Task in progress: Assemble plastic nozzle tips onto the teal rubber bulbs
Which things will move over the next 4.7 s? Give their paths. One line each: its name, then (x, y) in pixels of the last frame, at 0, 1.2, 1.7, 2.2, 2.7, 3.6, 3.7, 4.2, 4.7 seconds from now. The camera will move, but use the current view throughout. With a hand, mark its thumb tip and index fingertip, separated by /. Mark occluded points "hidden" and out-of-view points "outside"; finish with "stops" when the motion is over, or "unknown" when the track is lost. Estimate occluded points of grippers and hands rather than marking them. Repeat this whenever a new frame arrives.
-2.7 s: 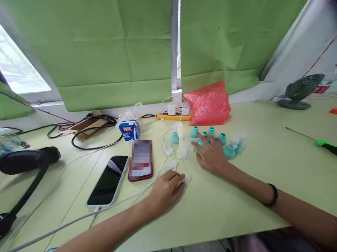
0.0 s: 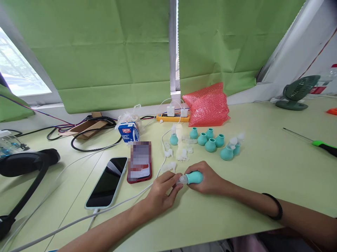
teal rubber bulb: (195, 178) (197, 168) (197, 171) (198, 172) (196, 176) (195, 176) (195, 175) (199, 180) (200, 182)
clear plastic nozzle connector: (183, 180) (184, 168) (185, 173) (186, 173) (183, 174) (183, 176) (184, 175) (183, 173) (186, 170)
translucent white nozzle tip: (172, 166) (174, 167) (176, 173) (179, 172) (177, 171) (178, 174) (178, 174) (177, 170) (180, 165)
left hand: (180, 186)/(185, 178) (171, 172)/(179, 168) (176, 178)/(180, 171) (178, 175)/(180, 170) (176, 172)/(177, 168) (178, 174)/(179, 172) (178, 172)/(178, 171) (175, 166)/(180, 174) (170, 164)/(176, 169)
right hand: (190, 183)/(186, 182) (190, 172)/(185, 170) (194, 173)/(188, 174) (194, 175)/(189, 175) (190, 177)/(186, 177) (190, 180)/(188, 181) (189, 181)/(189, 181) (186, 170)/(185, 181) (190, 177)/(188, 175)

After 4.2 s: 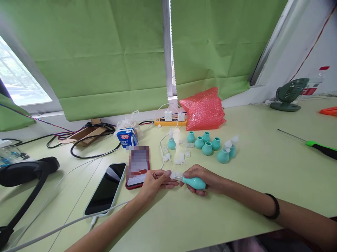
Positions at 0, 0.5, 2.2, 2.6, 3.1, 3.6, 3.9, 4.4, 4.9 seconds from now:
teal rubber bulb: (195, 183) (196, 186) (179, 137) stops
clear plastic nozzle connector: (180, 177) (181, 174) (179, 130) stops
translucent white nozzle tip: (174, 175) (176, 170) (178, 125) stops
clear plastic nozzle connector: (187, 154) (187, 154) (184, 156) (192, 157) (191, 166) (193, 168) (191, 170) (191, 172) (192, 172)
left hand: (172, 171)/(177, 178) (167, 168)/(173, 173) (173, 192)/(180, 178) (178, 185)/(184, 180) (178, 172)/(180, 168) (179, 170)/(179, 170) (180, 170)/(181, 170) (187, 178)/(188, 175) (183, 179)/(187, 172)
right hand: (182, 174)/(182, 185) (186, 182)/(184, 179) (187, 160)/(181, 156) (191, 161)/(188, 153) (192, 166)/(188, 162) (196, 168)/(188, 162) (196, 169)/(189, 166) (194, 169)/(192, 172) (194, 170)/(196, 172)

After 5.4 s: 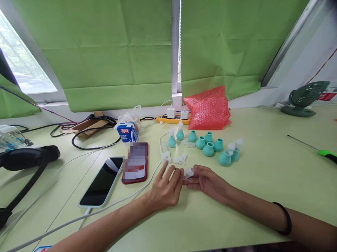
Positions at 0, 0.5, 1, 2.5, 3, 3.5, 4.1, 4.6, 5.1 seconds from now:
teal rubber bulb: (209, 150) (209, 150) (209, 150) (183, 179) (189, 174) (194, 181) (196, 187) (195, 189) (204, 167)
clear plastic nozzle connector: (189, 174) (188, 173) (190, 180) (169, 170) (175, 172) (178, 176) (181, 183) (182, 187) (194, 164)
left hand: (179, 180)/(184, 173) (183, 177)/(188, 171) (187, 182)/(192, 177) (173, 169)/(174, 169) (175, 171)/(178, 172) (178, 176)/(180, 177) (183, 187)/(186, 187) (185, 194)/(188, 187) (168, 163)/(169, 156)
right hand: (191, 170)/(196, 174) (192, 172)/(188, 174) (194, 180)/(187, 173) (189, 184)/(182, 163) (188, 181)/(180, 164) (190, 182)/(185, 176) (192, 189)/(189, 187) (189, 203)/(186, 192) (192, 171)/(193, 173)

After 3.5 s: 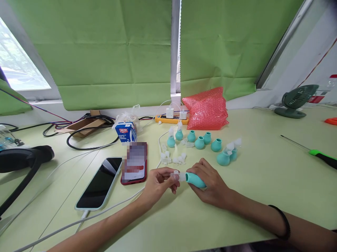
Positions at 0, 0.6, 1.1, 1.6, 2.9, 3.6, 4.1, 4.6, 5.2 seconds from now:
teal rubber bulb: (195, 181) (197, 187) (197, 189) (206, 167) (208, 169) (202, 176) (201, 177) (202, 179) (203, 180)
clear plastic nozzle connector: (180, 176) (183, 183) (184, 187) (195, 164) (197, 164) (190, 171) (190, 172) stops
translucent white nozzle tip: (176, 160) (176, 160) (176, 160) (176, 160) (178, 160) (183, 166) (183, 169) stops
left hand: (180, 176)/(182, 177) (185, 187)/(187, 187) (187, 194)/(190, 187) (168, 163)/(169, 156) (177, 167)/(181, 166) (179, 161)/(180, 165) (183, 166)/(183, 168) (184, 168)/(186, 168) (183, 169)/(187, 169)
right hand: (191, 182)/(186, 176) (193, 189)/(190, 187) (190, 203)/(187, 192) (194, 171)/(194, 173) (196, 171)/(196, 171) (191, 180)/(191, 179) (190, 179)/(194, 182) stops

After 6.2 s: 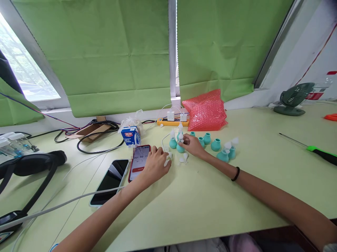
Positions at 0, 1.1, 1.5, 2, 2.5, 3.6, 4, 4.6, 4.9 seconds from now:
clear plastic nozzle connector: hidden hidden (188, 153) (190, 159) (193, 158) (186, 183) (188, 177) stops
left hand: (171, 161)/(169, 156) (172, 161)/(173, 159) (173, 167)/(177, 163) (177, 166)/(177, 163) (180, 166)/(178, 163) (185, 178)/(185, 174) (184, 179)/(186, 174) stops
right hand: (179, 143)/(179, 140) (190, 147)/(182, 146) (192, 154)/(185, 150) (191, 157)/(188, 155) (195, 161)/(193, 160) (190, 186)/(191, 190) (188, 182)/(188, 184) stops

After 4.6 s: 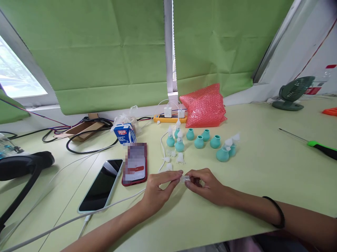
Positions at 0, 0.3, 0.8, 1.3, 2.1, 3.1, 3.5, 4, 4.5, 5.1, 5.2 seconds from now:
teal rubber bulb: (199, 143) (199, 143) (199, 143) (199, 143) (199, 143) (199, 143) (198, 143) (185, 175) (178, 186) (179, 184) (179, 182)
clear plastic nozzle connector: (185, 178) (185, 179) (185, 178) (181, 180) (183, 183) (178, 181) (177, 175) (173, 169) (178, 170) (183, 175) (187, 170)
left hand: (179, 181)/(186, 177) (181, 183)/(185, 179) (181, 188)/(189, 183) (184, 186)/(183, 176) (181, 181)/(184, 182) (180, 180)/(175, 179) (175, 170)/(178, 166) (177, 172)/(179, 164) (184, 194)/(188, 171) (182, 197)/(193, 177) (180, 191)/(186, 171)
right hand: (186, 183)/(186, 186) (186, 184)/(187, 187) (185, 183)/(186, 187) (186, 187)/(181, 181) (185, 189)/(186, 189) (192, 160)/(189, 151) (199, 147)/(195, 142) (189, 169)/(191, 165) (183, 180)/(182, 169) (183, 181)/(181, 176) (186, 174)/(185, 171)

